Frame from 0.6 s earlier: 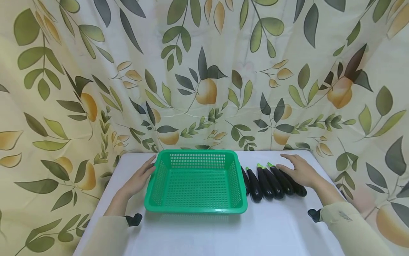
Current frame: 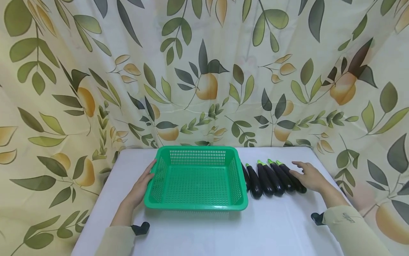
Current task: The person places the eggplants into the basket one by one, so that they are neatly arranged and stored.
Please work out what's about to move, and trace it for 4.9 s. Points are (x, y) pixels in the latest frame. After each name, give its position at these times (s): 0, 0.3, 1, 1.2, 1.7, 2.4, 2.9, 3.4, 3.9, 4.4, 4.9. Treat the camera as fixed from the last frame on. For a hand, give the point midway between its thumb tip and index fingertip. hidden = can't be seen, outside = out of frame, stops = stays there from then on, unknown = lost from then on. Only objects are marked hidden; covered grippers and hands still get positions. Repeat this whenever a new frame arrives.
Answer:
dark purple eggplant with green stem: (293, 178) (293, 178) (293, 178) (293, 177) (295, 177) (295, 170) (285, 167) (279, 166) (272, 165) (263, 163) (254, 163)
right hand: (297, 166) (298, 170) (300, 174) (300, 174) (302, 173) (303, 166) (293, 162) (287, 160) (279, 159) (269, 157) (259, 157)

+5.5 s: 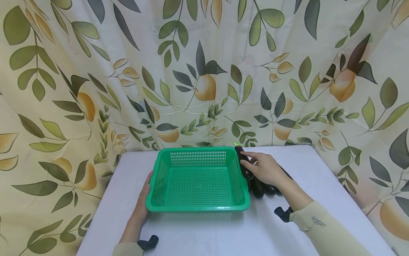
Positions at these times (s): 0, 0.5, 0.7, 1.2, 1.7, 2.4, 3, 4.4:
dark purple eggplant with green stem: (245, 162) (236, 162) (235, 163) (231, 165) (226, 167) (224, 170) (222, 174) (222, 180)
right hand: (247, 157) (241, 158) (238, 159) (233, 161) (229, 162) (227, 166) (225, 170) (225, 176)

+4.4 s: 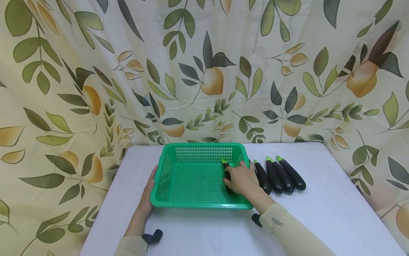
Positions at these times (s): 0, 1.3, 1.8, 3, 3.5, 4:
right hand: (231, 173) (231, 175) (231, 175) (233, 167) (242, 162) (265, 157)

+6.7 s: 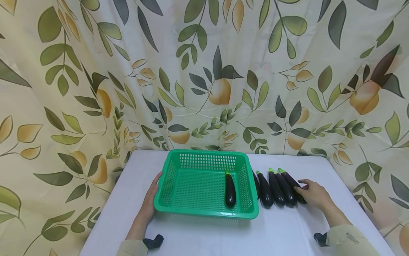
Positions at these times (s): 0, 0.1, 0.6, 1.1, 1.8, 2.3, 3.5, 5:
dark purple eggplant with green stem: (293, 186) (293, 186) (295, 186) (296, 184) (291, 179) (285, 177) (271, 174) (245, 173)
right hand: (304, 183) (304, 184) (305, 184) (305, 181) (298, 176) (291, 174) (276, 170) (249, 170)

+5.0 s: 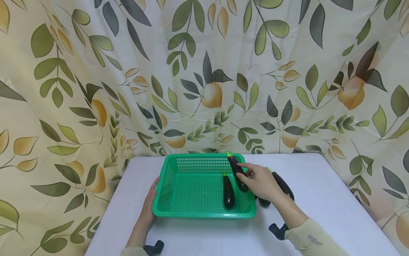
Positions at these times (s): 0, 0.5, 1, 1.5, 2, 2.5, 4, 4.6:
dark purple eggplant with green stem: (238, 173) (230, 175) (226, 177) (224, 181) (221, 185) (218, 188) (217, 190) (214, 191)
right hand: (244, 169) (236, 172) (232, 176) (229, 178) (226, 181) (223, 184) (221, 185) (219, 186)

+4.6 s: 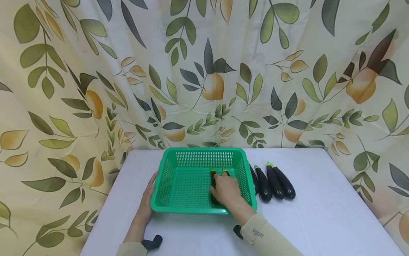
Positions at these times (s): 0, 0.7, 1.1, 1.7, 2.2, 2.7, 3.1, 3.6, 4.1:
right hand: (220, 182) (218, 181) (218, 181) (219, 179) (222, 178) (228, 174) (241, 166) (257, 162) (266, 163)

